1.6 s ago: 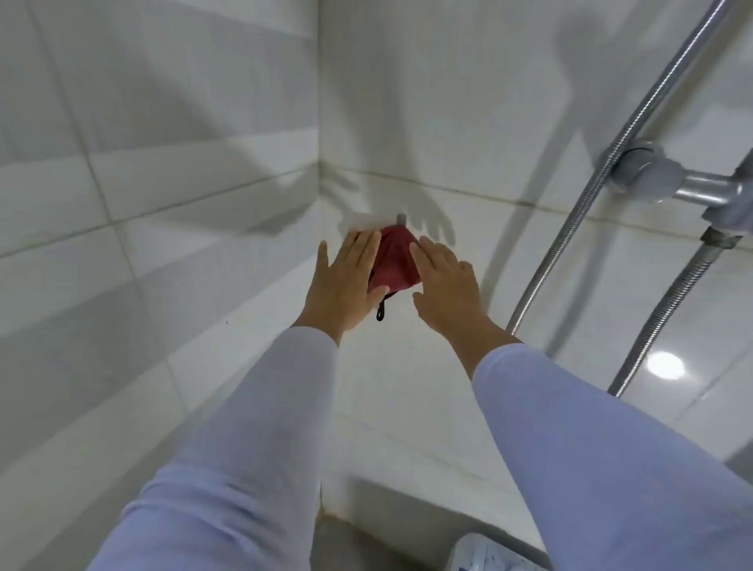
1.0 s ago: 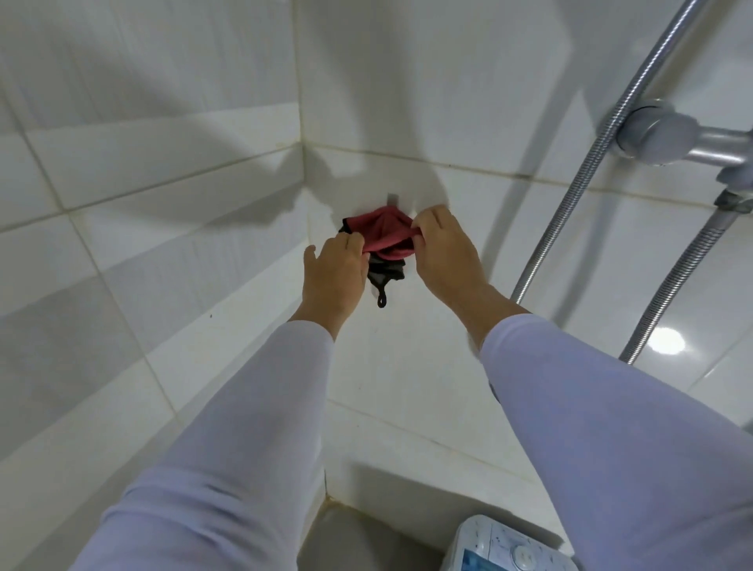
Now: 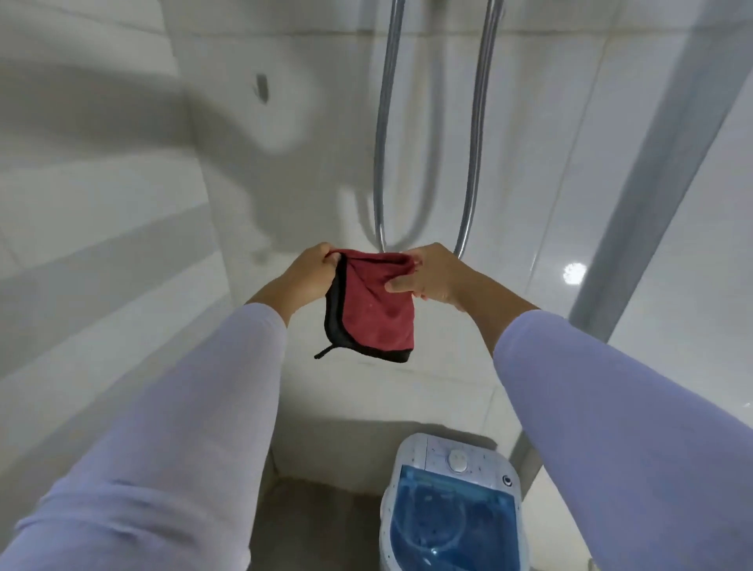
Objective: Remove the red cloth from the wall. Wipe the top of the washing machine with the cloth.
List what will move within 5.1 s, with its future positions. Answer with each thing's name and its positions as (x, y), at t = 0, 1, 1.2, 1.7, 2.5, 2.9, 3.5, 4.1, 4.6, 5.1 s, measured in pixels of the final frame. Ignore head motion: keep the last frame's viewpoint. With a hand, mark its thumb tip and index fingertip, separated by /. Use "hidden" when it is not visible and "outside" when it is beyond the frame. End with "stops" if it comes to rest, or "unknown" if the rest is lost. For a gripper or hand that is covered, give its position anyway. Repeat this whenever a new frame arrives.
red cloth with black trim: (373, 304) (473, 492) (521, 522) (522, 468) (523, 453) (506, 467) (508, 478) (516, 492) (523, 508) (531, 531)
left hand: (335, 251)/(344, 263) (442, 468)/(452, 455) (455, 485)/(476, 508) (506, 456)/(505, 449) (472, 461)/(465, 431) (462, 473)/(452, 430) (463, 470)/(446, 435) stops
right hand: (391, 290)/(387, 281) (521, 510)/(496, 501) (587, 522)/(576, 535) (541, 472)/(533, 458) (533, 445)/(522, 429) (512, 462)/(496, 454) (516, 475)/(491, 464) (524, 492)/(503, 479) (534, 504)/(509, 492) (532, 517)/(512, 507)

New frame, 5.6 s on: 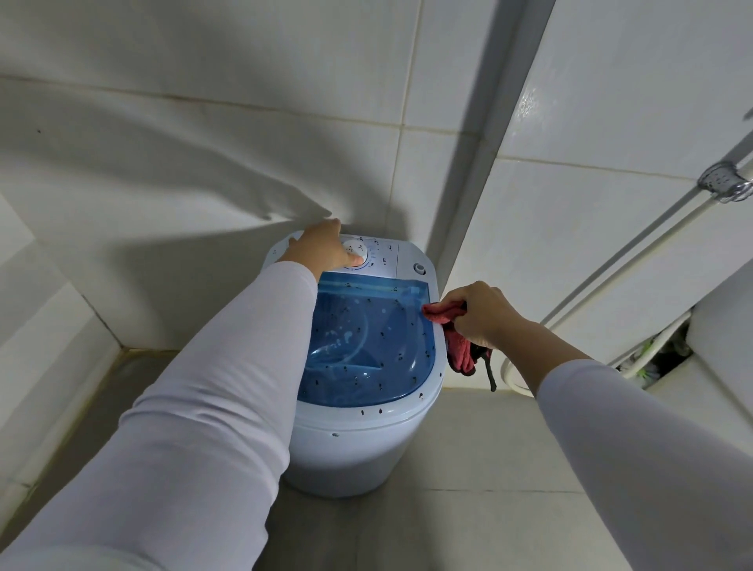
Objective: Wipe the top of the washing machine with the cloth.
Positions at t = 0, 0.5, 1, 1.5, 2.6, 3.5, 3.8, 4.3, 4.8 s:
red cloth with black trim: (455, 336) (455, 364) (460, 372) (457, 394) (404, 459) (368, 455) (381, 422) (391, 331) (353, 234)
left hand: (362, 262)/(338, 234) (360, 267)/(325, 235) (348, 286)/(316, 243) (347, 334)/(312, 265) (346, 335)/(303, 262) (344, 330)/(296, 253) (300, 324)/(228, 274) (320, 411)/(211, 384) (334, 409)/(239, 361)
right hand: (456, 312)/(430, 311) (448, 340)/(427, 339) (444, 346)/(433, 343) (443, 362)/(435, 360) (389, 418)/(386, 411) (363, 415)/(336, 405) (370, 381)/(346, 377) (381, 299)/(347, 292) (333, 207)/(325, 196)

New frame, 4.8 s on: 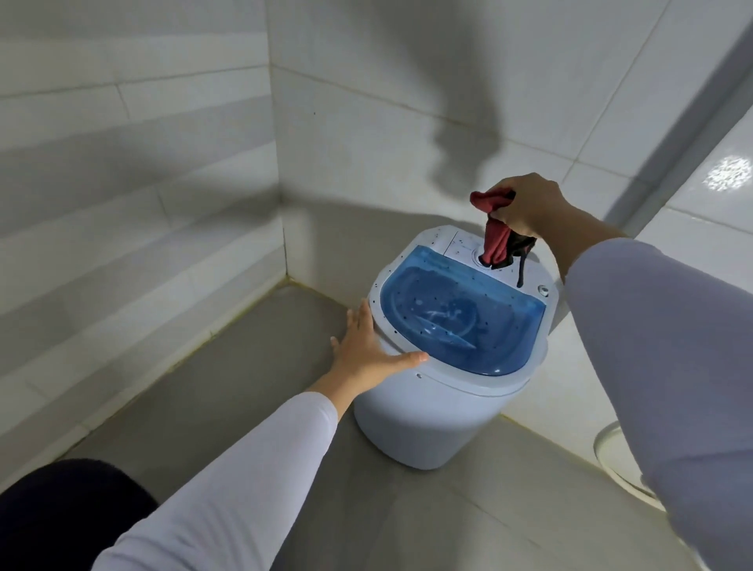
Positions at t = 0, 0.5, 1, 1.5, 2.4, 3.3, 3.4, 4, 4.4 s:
red cloth with black trim: (497, 231) (445, 213) (435, 226) (425, 235) (391, 248) (372, 271) (373, 271) (450, 226) (458, 229)
left hand: (430, 353)/(375, 296) (425, 356)/(365, 291) (425, 358)/(366, 291) (424, 357)/(368, 288) (424, 353)/(362, 296) (424, 355)/(360, 306) (425, 355)/(361, 305) (398, 244)/(379, 235) (410, 249)/(385, 232)
right hand: (490, 204)/(485, 197) (456, 203)/(430, 192) (439, 233)/(427, 218) (432, 238)/(416, 230) (389, 257)/(385, 242) (372, 283)/(365, 266) (371, 283)/(364, 265) (438, 232)/(432, 211) (446, 236)/(437, 217)

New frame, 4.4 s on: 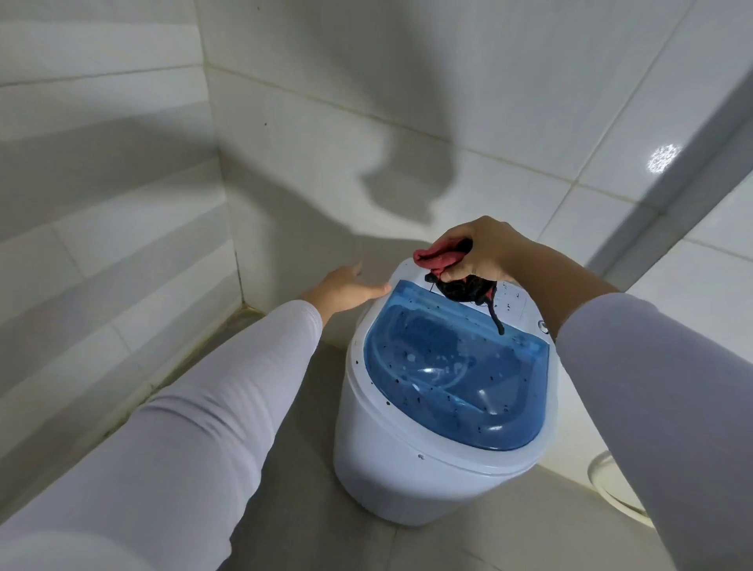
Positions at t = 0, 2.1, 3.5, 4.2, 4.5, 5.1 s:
red cloth with black trim: (453, 268) (388, 418) (530, 412) (513, 256) (475, 257) (454, 265)
left hand: (393, 286)/(359, 263) (381, 310)/(335, 283) (376, 326)/(331, 296) (421, 266)/(390, 237) (428, 270)/(398, 237) (429, 273)/(400, 238)
right hand: (440, 279)/(426, 254) (379, 406)/(374, 414) (520, 439)/(513, 418) (528, 254)/(506, 253) (474, 263)/(464, 258) (464, 269)/(443, 264)

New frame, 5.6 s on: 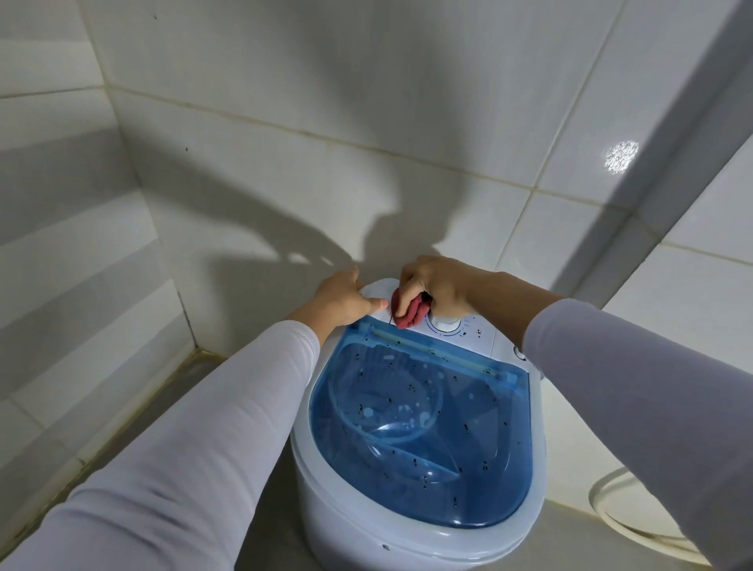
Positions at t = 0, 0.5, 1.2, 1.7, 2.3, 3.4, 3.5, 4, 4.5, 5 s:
red cloth with black trim: (411, 310) (432, 298) (475, 298) (483, 283) (473, 307) (490, 347) (502, 327) (457, 300) (451, 313) (480, 303)
left hand: (388, 300)/(354, 265) (387, 302)/(354, 264) (387, 302)/(354, 265) (384, 299)/(366, 269) (404, 305)/(376, 269) (402, 305)/(377, 262) (403, 306)/(379, 264) (404, 304)/(378, 261) stops
right hand: (427, 309)/(402, 316) (431, 303)/(420, 302) (478, 300)/(465, 301) (492, 283)/(469, 285) (469, 307)/(462, 305) (486, 356)/(485, 350) (486, 341)/(494, 332) (440, 290)/(449, 287) (448, 307)/(438, 308) (471, 301)/(467, 297)

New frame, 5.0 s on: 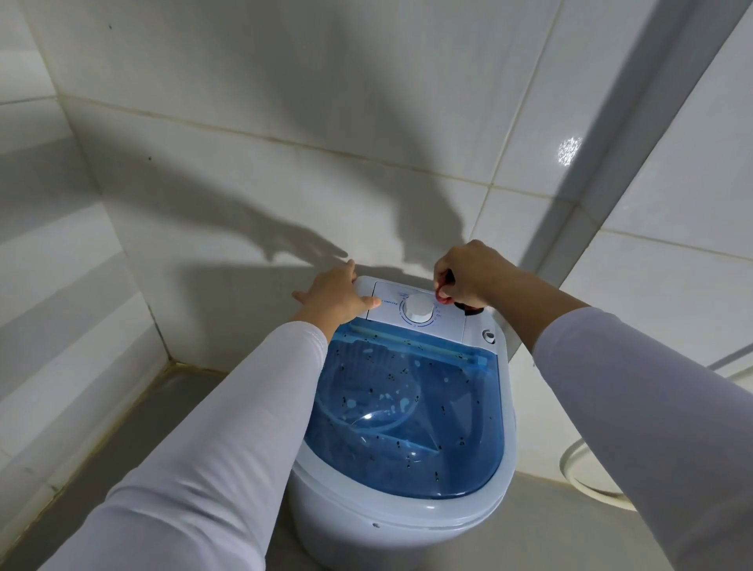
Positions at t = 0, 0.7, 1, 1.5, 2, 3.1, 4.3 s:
red cloth with black trim: (449, 293) (362, 285) (337, 314) (331, 309) (330, 317) (390, 344) (524, 367)
left hand: (379, 299)/(350, 258) (316, 333)/(303, 292) (314, 334)/(296, 300) (313, 331)/(293, 300) (312, 331)/(290, 299) (315, 333)/(289, 306) (315, 333)/(287, 307)
right hand: (441, 293)/(437, 289) (358, 292)/(349, 261) (333, 323)/(327, 302) (339, 313)/(318, 306) (342, 326)/(320, 322) (407, 344)/(376, 340) (520, 369)/(503, 361)

